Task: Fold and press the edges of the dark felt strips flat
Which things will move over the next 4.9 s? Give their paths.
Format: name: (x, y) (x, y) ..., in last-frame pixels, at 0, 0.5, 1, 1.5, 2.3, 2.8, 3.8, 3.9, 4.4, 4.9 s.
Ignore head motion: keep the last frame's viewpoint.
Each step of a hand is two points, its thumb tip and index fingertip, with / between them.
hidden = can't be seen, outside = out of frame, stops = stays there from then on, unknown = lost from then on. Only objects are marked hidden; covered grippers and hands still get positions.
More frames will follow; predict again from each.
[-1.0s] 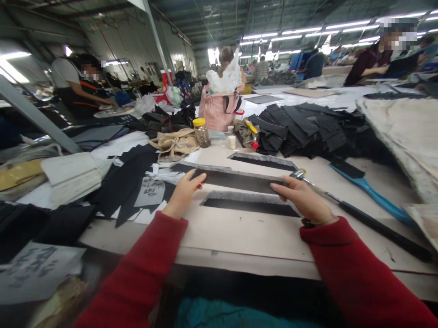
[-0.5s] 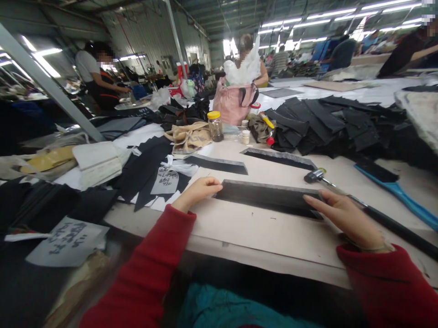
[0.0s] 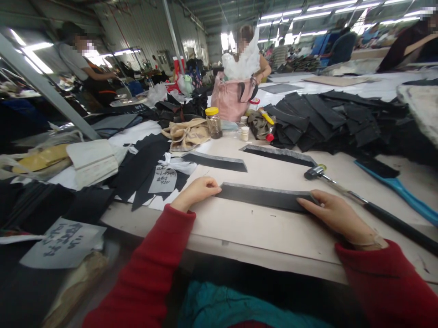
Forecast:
dark felt strip with grey edges: (264, 198) (265, 195) (266, 195) (265, 194) (266, 196) (274, 196) (266, 195) stops
left hand: (221, 190)/(216, 193) (221, 190)/(216, 192) (223, 189)/(217, 192) (222, 189)/(221, 185) (228, 190)/(228, 193) (251, 197)/(255, 197) (300, 206)/(308, 204) (300, 206)/(307, 203) (299, 203)/(305, 202) (302, 202)/(306, 200)
right hand: (298, 200)/(310, 209) (299, 201)/(310, 208) (299, 200)/(310, 207) (299, 201)/(305, 207) (308, 209)/(295, 198) (288, 222)/(286, 201) (318, 204)/(311, 203) (316, 203)/(310, 202) (313, 208)/(305, 205) (317, 210)/(305, 204)

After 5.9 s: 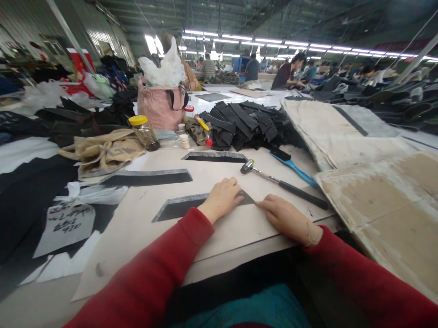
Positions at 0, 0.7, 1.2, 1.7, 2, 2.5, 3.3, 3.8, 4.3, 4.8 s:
dark felt strip with grey edges: (206, 202) (208, 200) (213, 198) (213, 198) (212, 198) (216, 199) (223, 197) stops
plain dark insert strip: (206, 204) (208, 202) (213, 200) (213, 200) (212, 200) (216, 200) (223, 198) stops
left hand: (244, 198)/(241, 193) (237, 194)/(235, 189) (234, 190)/(237, 187) (232, 188)/(237, 188) (234, 190)/(237, 191) (227, 191)/(235, 191) (227, 191)/(233, 193) (211, 193)/(220, 189) (211, 194)/(220, 193) (196, 194)/(205, 192)
right hand: (265, 209)/(255, 207) (247, 191)/(250, 197) (247, 185)/(242, 188) (247, 186)/(243, 189) (249, 189)/(245, 192) (249, 196)/(246, 194) (242, 195)/(239, 196) (232, 194)/(228, 188) (221, 196)/(224, 197) (221, 196)/(208, 193)

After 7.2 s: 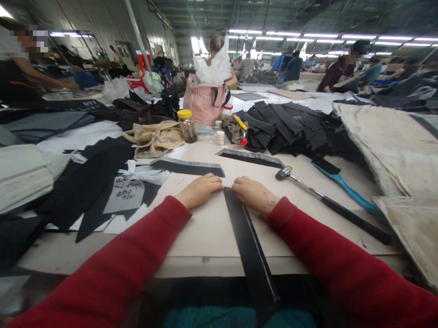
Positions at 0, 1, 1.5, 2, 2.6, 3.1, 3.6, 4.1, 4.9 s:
dark felt strip with grey edges: (247, 239) (245, 241) (245, 242) (257, 235) (268, 199) (270, 202) stops
plain dark insert strip: (246, 239) (243, 241) (244, 242) (256, 235) (268, 201) (270, 204) stops
left hand: (218, 189)/(222, 192) (230, 192)/(236, 190) (232, 193)/(234, 193) (235, 194)/(235, 189) (228, 189)/(228, 194) (229, 187)/(229, 191) (228, 189)/(231, 190) stops
right hand: (237, 192)/(235, 195) (244, 189)/(237, 189) (244, 192)/(239, 195) (241, 200)/(244, 193) (241, 193)/(238, 190) (242, 195)/(239, 191) (244, 195)/(238, 192) (242, 194)/(238, 195) (240, 200)/(238, 201)

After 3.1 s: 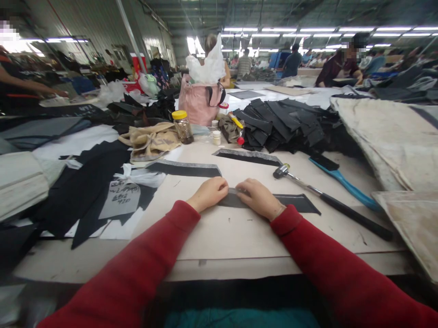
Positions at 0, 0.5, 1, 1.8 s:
right hand: (239, 195)/(236, 192) (241, 196)/(235, 192) (239, 194)/(236, 195) (237, 200)/(235, 201)

